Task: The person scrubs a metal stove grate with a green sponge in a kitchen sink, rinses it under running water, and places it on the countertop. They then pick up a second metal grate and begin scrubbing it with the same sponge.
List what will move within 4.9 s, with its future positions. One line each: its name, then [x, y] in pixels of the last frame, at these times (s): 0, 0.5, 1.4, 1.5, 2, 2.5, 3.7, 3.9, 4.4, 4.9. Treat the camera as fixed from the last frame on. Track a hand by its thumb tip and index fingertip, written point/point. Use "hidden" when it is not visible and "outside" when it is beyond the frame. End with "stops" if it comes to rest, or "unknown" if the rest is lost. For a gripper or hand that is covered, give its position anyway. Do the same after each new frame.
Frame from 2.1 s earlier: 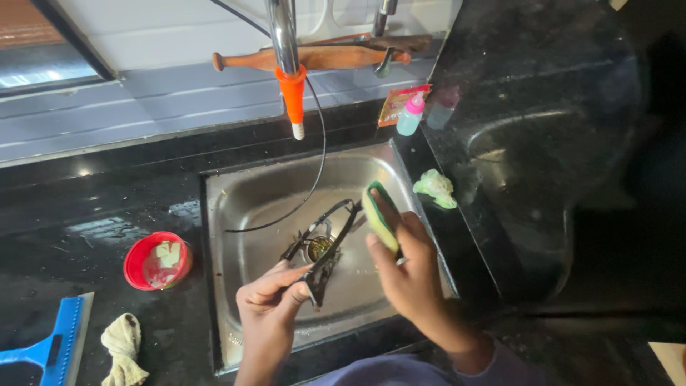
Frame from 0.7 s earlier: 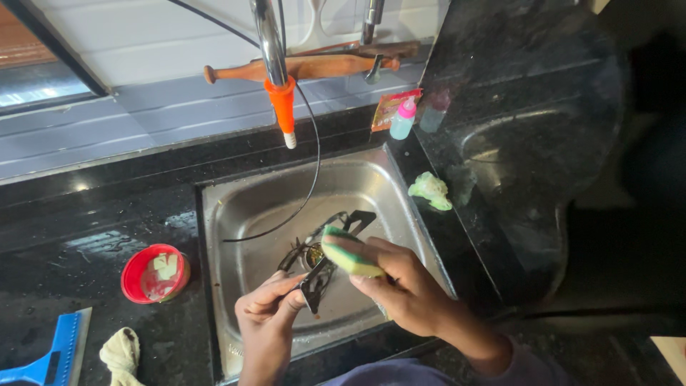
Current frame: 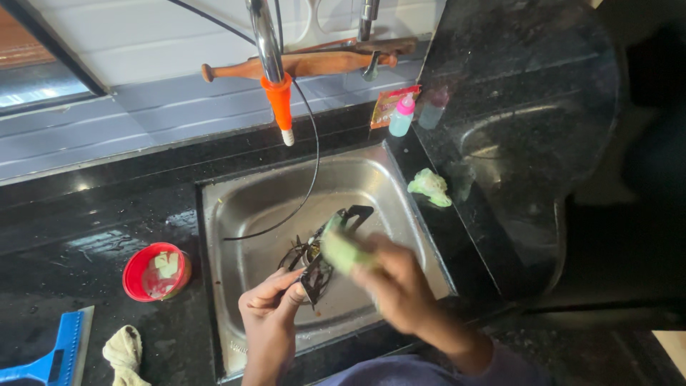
green and yellow sponge: [345, 247] [368, 227] [335, 294] [354, 253] [358, 254] [347, 292] [389, 259] [344, 289] [363, 232] [332, 279]
left hand: [308, 288]/[308, 273] [320, 287]/[316, 271] [313, 291]/[314, 278] [315, 290]/[315, 276] [321, 287]/[318, 274] [329, 294]/[326, 284] [337, 291]/[329, 276] [320, 284]/[317, 270] [319, 279]/[313, 281] [320, 281]/[327, 288]
right hand: [356, 268]/[347, 266] [364, 247]/[361, 247] [350, 303]/[325, 279] [357, 276]/[346, 268] [356, 264]/[353, 256] [357, 303]/[329, 278] [380, 256]/[372, 253] [348, 300]/[327, 267] [353, 243]/[345, 232] [339, 290]/[311, 258]

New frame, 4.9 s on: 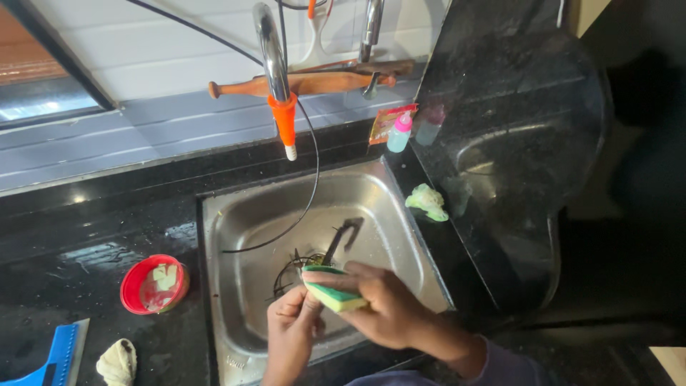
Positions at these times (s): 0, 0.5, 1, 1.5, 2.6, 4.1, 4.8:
black metal stove grate: [329, 257] [309, 244] [320, 233] [319, 236] [324, 244] [325, 235] [329, 235]
green and yellow sponge: [333, 289] [350, 219] [338, 237] [322, 271] [333, 285] [340, 265] [372, 258]
left hand: [321, 291]/[328, 298] [304, 267]/[313, 272] [307, 263]/[314, 268] [301, 273]/[311, 275] [310, 286]/[319, 293] [303, 266]/[317, 279] [340, 293]/[348, 281]
right hand: [340, 300]/[313, 269] [339, 232]/[331, 220] [336, 244]/[323, 219] [328, 279]/[305, 250] [335, 289]/[311, 260] [329, 278]/[315, 255] [380, 235]/[357, 227]

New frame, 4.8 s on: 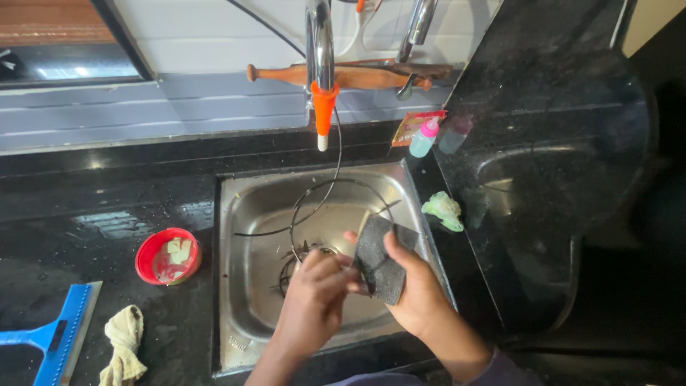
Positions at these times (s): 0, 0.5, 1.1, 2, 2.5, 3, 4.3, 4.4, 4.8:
black metal stove grate: [343, 231] [359, 253] [362, 273] [352, 273] [347, 275] [350, 270] [352, 276] [354, 275] [347, 272]
green and yellow sponge: [383, 257] [394, 261] [427, 245] [335, 251] [335, 244] [320, 268] [354, 240] [334, 245] [330, 247]
left hand: [348, 288]/[357, 278] [254, 253]/[244, 229] [292, 239]/[339, 219] [299, 246]/[341, 226] [294, 246]/[335, 222] [292, 250]/[330, 226] [293, 258]/[332, 228] [300, 254]/[334, 228] [300, 257]/[334, 232]
right hand: [394, 236]/[370, 225] [388, 249]/[376, 243] [426, 217]/[402, 234] [338, 266]/[335, 248] [333, 268]/[325, 234] [332, 282]/[309, 249] [346, 255]/[347, 221] [338, 262]/[335, 226] [338, 262]/[336, 221]

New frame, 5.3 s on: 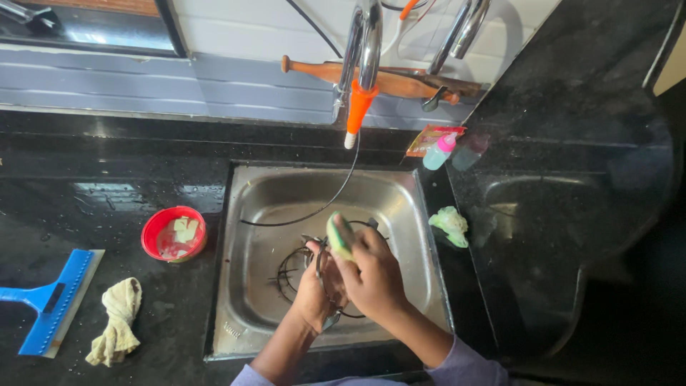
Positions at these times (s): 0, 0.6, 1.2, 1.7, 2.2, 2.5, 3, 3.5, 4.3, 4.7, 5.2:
black metal stove grate: [357, 269] [354, 268] [354, 262] [352, 260] [352, 263] [350, 257] [337, 239] [334, 249] [334, 255] [323, 250] [308, 246]
green and yellow sponge: [340, 238] [330, 274] [366, 224] [328, 275] [367, 228] [336, 289] [359, 303] [400, 277] [402, 246] [382, 267] [394, 261]
left hand: [313, 239]/[349, 228] [309, 237]/[345, 220] [302, 231]/[351, 210] [305, 231]/[343, 215] [306, 236]/[352, 224] [305, 225]/[342, 212] [288, 225]/[314, 193] [278, 233]/[310, 202] [279, 232]/[314, 205] [272, 233]/[300, 201] [250, 232]/[283, 203]
right hand: [340, 255]/[338, 216] [336, 282]/[315, 254] [364, 243]/[362, 202] [337, 280]/[309, 253] [362, 247]/[362, 208] [350, 291]/[314, 281] [359, 324]/[347, 283] [394, 294]/[382, 260] [408, 243]/[374, 238] [396, 274]/[369, 247] [401, 283]/[399, 272]

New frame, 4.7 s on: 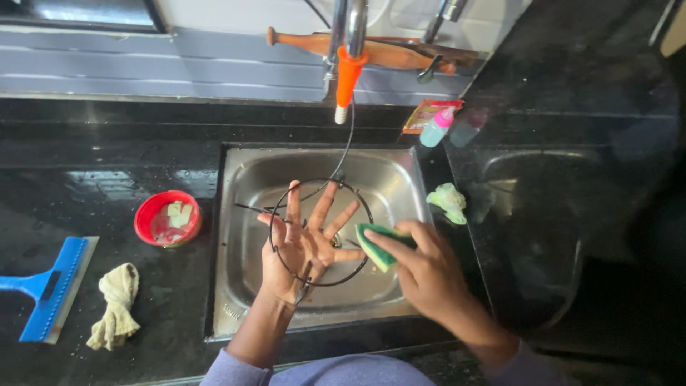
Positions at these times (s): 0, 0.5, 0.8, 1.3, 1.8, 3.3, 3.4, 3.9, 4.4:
black metal stove grate: [322, 233] [307, 230] [304, 243] [322, 216] [332, 199] [326, 168] [325, 167] [323, 175] [315, 166]
green and yellow sponge: [382, 246] [394, 241] [456, 249] [417, 223] [417, 223] [417, 223] [417, 223] hidden hidden
chrome tap handle: [327, 84] [327, 84] [327, 84] [327, 84] [322, 86] [330, 100] stops
left hand: [269, 217]/[297, 183] [247, 217]/[279, 187] [249, 230]/[281, 203] [303, 185]/[315, 175] [322, 168]/[333, 165] [326, 139]/[329, 152] [329, 140]/[327, 151] [292, 129]/[301, 139] [287, 128]/[299, 141]
right hand: [397, 255]/[369, 228] [403, 264]/[400, 253] [449, 254]/[468, 239] [352, 126]/[346, 92] [335, 119]/[320, 78] [336, 164]/[333, 157] [334, 168]/[330, 164] [320, 145]/[314, 156] [319, 143]/[306, 146]

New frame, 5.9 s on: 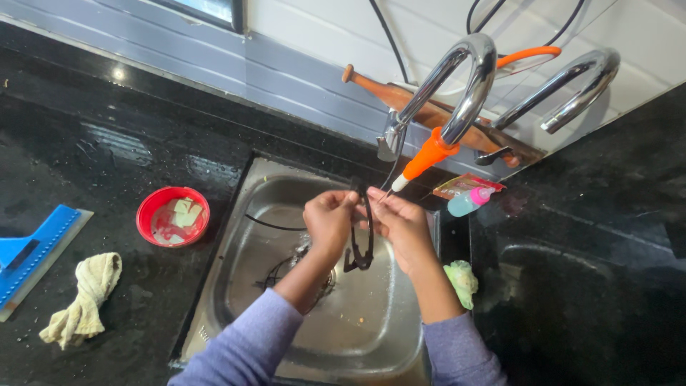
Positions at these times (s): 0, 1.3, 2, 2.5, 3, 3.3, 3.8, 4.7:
black metal stove grate: [361, 227] [374, 230] [374, 219] [380, 234] [380, 228] [377, 218] [376, 237] [367, 221]
left hand: [352, 193]/[353, 196] [374, 196]/[373, 189] [360, 206]/[359, 201] [393, 213]/[398, 206] [379, 180]/[373, 182] [374, 197]/[371, 188] [394, 215]/[393, 207] [361, 203]/[365, 204]
right hand: [376, 203]/[369, 191] [391, 198]/[380, 184] [394, 201]/[383, 182] [398, 199]/[389, 186] [399, 215]/[385, 209] [396, 194]/[388, 187] [391, 196]/[387, 191] [390, 207]/[381, 197]

